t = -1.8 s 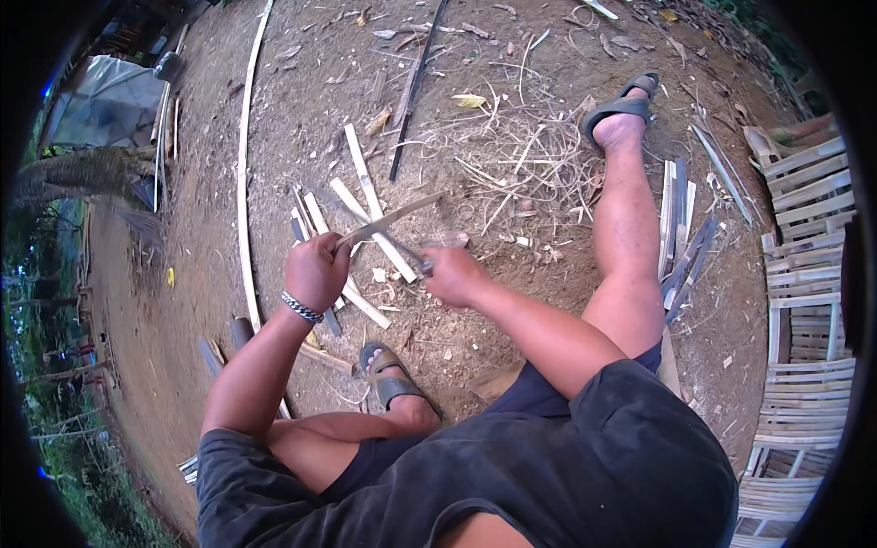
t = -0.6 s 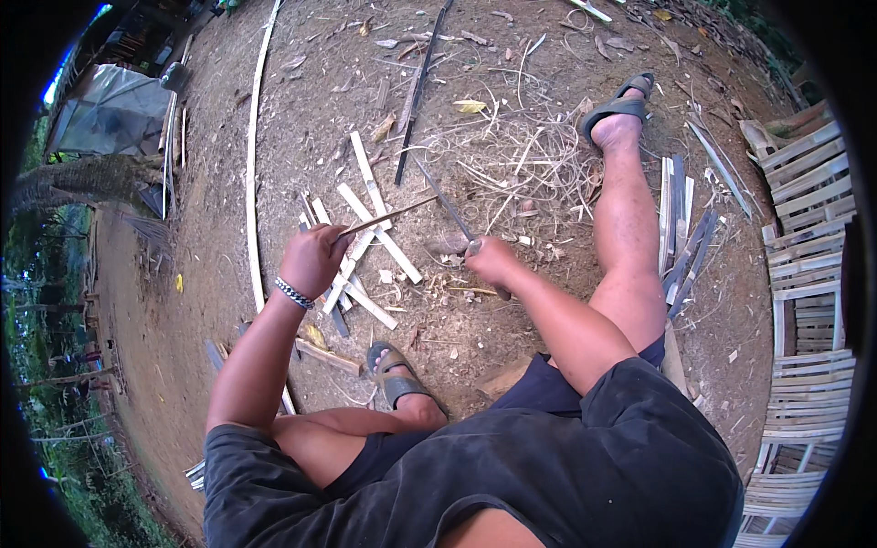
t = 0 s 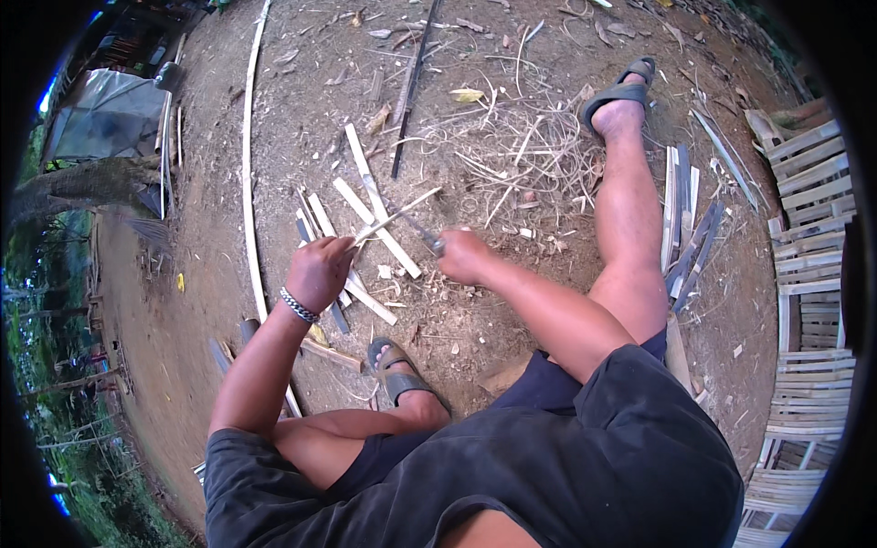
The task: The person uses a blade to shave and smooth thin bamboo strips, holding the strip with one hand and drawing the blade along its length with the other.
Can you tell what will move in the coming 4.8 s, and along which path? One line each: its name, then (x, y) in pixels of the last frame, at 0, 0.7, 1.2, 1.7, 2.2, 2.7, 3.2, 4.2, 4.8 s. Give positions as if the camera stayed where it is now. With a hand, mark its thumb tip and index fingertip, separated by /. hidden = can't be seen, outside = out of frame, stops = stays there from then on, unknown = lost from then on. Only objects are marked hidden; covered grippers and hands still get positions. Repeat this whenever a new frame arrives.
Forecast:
machete with wooden handle: (415, 226) (452, 214) (363, 220) (396, 217) (451, 212) (470, 197) (489, 173) (509, 158) (475, 207)
bamboo strip with dark back: (392, 218) (381, 212) (386, 217) (384, 217) (384, 210) (367, 197) (374, 201) hidden hidden
left hand: (352, 255)/(351, 246) (351, 229)/(343, 247) (354, 239)/(345, 251) (352, 236)/(344, 248) (349, 229)/(341, 241) (277, 215)/(281, 226) (276, 186)/(284, 188) (406, 204)/(410, 190) (377, 251)/(379, 249)
right hand: (446, 265)/(436, 255) (467, 250)/(471, 247) (414, 275)/(411, 261) (437, 263)/(430, 252) (472, 249)/(473, 242) (469, 237)/(473, 239) (474, 215)/(481, 224) (515, 224)/(517, 200) (487, 248)/(498, 229)

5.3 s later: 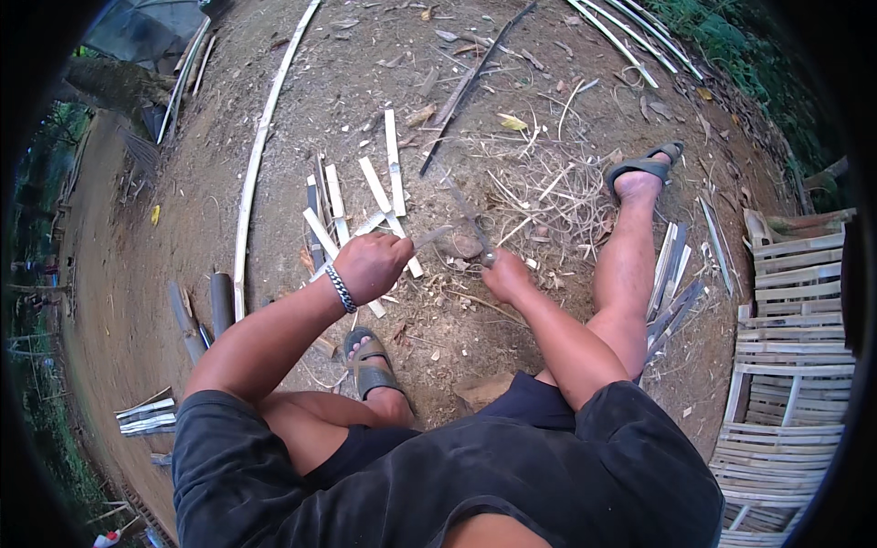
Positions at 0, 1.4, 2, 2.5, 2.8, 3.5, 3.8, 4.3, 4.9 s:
machete with wooden handle: (473, 226) (432, 244) (463, 226) (474, 236) (492, 230) (440, 233) (482, 230) (460, 249) (454, 232)
bamboo strip with dark back: (419, 241) (423, 222) (419, 224) (428, 221) (426, 218) stops
left hand: (404, 256)/(396, 255) (385, 229)/(376, 237) (382, 231)/(373, 236) (388, 227)/(378, 228) (380, 229)/(372, 230) (377, 233)/(369, 239) (374, 231)/(376, 240) (383, 239)/(392, 237) (375, 232)/(387, 229)
right hand: (481, 276)/(482, 265) (461, 291)/(459, 274) (491, 275)/(488, 263) (491, 278)/(491, 267) (507, 279)/(510, 273) (476, 286)/(471, 275) (489, 275)/(497, 271) (474, 277)/(473, 265) (487, 285)/(484, 276)

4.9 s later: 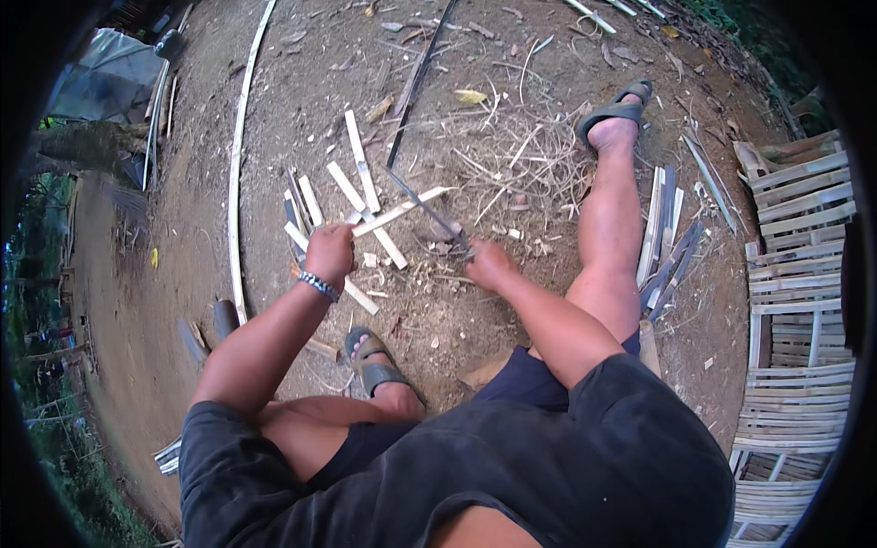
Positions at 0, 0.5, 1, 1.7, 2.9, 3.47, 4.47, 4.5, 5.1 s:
machete with wooden handle: (434, 216) (463, 212) (452, 206) (462, 208) (444, 210) (450, 210) (460, 229) stops
bamboo strip with dark back: (392, 215) (397, 219) (397, 217) (391, 211) (378, 207) (369, 158) hidden hidden hidden
left hand: (348, 233)/(360, 228) (365, 252)/(368, 231) (365, 248)/(367, 237) (350, 240)/(355, 227) (338, 225)/(330, 236) (291, 190)/(297, 207) unknown
right hand: (476, 264)/(473, 255) (477, 258)/(480, 256) (472, 252)/(466, 237) (491, 249)/(488, 243) (465, 251)/(462, 246) (465, 255)/(469, 256) (471, 273)/(475, 273) (472, 272)/(475, 272) (476, 281)/(484, 280)

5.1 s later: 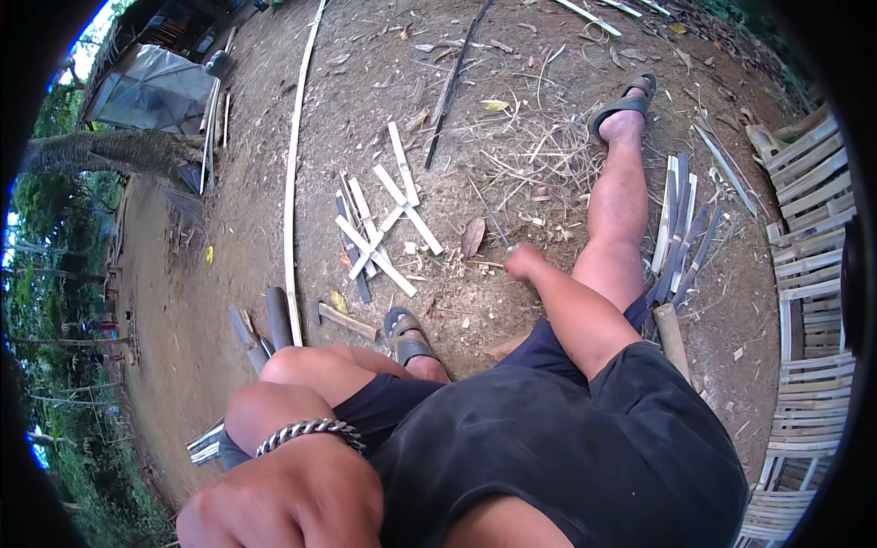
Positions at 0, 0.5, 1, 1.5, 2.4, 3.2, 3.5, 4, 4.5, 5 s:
machete with wooden handle: (495, 221) (495, 224) (495, 230) (498, 235) (495, 234) (500, 195) (503, 195) (422, 204) (439, 204) (435, 201)
pale bamboo strip: (408, 210) (408, 210) (408, 210) (408, 210) (404, 196) (433, 199) (445, 197) (447, 199) (453, 196) (450, 192)
left hand: outside (241, 263)/(265, 304) (383, 198)/(371, 197) (398, 188)/(386, 180) (391, 163)/(391, 171) (399, 195)/(397, 209) (415, 203)/(408, 218) (422, 214)/(413, 225) (432, 210)/(424, 225) (424, 206)/(417, 220)
right hand: (506, 266)/(514, 266) (504, 271)/(513, 264) (489, 269)/(492, 265) (490, 280)/(495, 277) (492, 280)/(497, 280) (496, 242)/(504, 240) (503, 243)/(513, 238) (463, 253)/(462, 241) (474, 246)/(473, 238) (476, 247)/(477, 243)

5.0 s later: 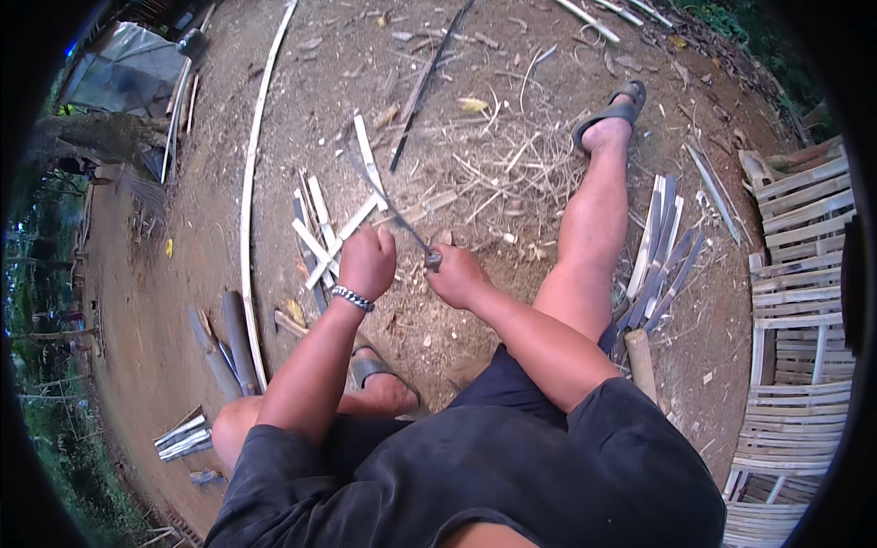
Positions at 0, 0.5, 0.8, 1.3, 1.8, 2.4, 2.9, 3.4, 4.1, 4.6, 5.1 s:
machete with wooden handle: (399, 216) (418, 219) (446, 204) (470, 220) (469, 220) (437, 218) (469, 216) (393, 226) (425, 216) (474, 218) (473, 222)
pale bamboo strip: (415, 212) (411, 213) (412, 213) (413, 212) (401, 213) (412, 217) (409, 215) (414, 217) (416, 214) (423, 204) (392, 201)
left hand: (385, 228)/(377, 242) (382, 254)/(381, 260) (409, 219)/(406, 237) (389, 222)/(385, 240) (368, 224)/(368, 240) (384, 240)/(373, 244) (374, 227)/(366, 232) (373, 235)/(371, 253) (381, 226)/(379, 244) (391, 216)/(391, 235) (347, 214)/(354, 228)
right hand: (441, 269)/(442, 264) (440, 264)/(440, 248) (469, 255)/(470, 250) (487, 268)/(494, 268) (472, 268)/(474, 270) (456, 261)/(456, 255) (473, 273)/(480, 268) (434, 277)/(432, 270) (449, 267)/(448, 258) (474, 270)/(482, 266) (474, 272)/(479, 276)

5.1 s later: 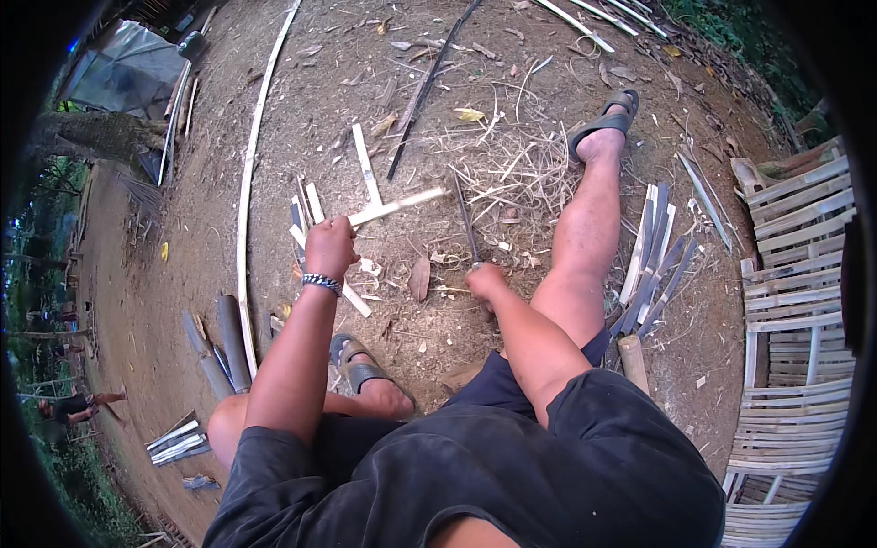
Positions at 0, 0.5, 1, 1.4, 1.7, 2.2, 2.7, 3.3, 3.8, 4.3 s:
machete with wooden handle: (469, 230) (415, 223) (401, 232) (406, 240) (426, 226) (422, 221) (406, 232) (453, 218) (458, 218) (450, 229)
pale bamboo strip: (391, 208) (386, 223) (390, 229) (392, 236) (400, 230) (398, 227) (400, 221) (402, 224) (396, 222) (402, 227)
left hand: (346, 220)/(352, 234) (357, 239)/(348, 247) (367, 251)/(357, 257) (373, 257)/(363, 262) (378, 255)/(365, 262) (372, 248)/(363, 255) (371, 244)/(362, 249) (373, 250)/(361, 260) (358, 246)/(354, 245) (367, 258)/(369, 246)
right hand: (469, 280)/(473, 284) (440, 270)/(447, 257) (434, 271)/(425, 254) (432, 275)/(428, 261) (451, 263)/(447, 247) (453, 263)/(452, 253) (438, 278)/(436, 263) (470, 260)/(471, 252) (470, 262)/(472, 260) (459, 264)/(460, 258)

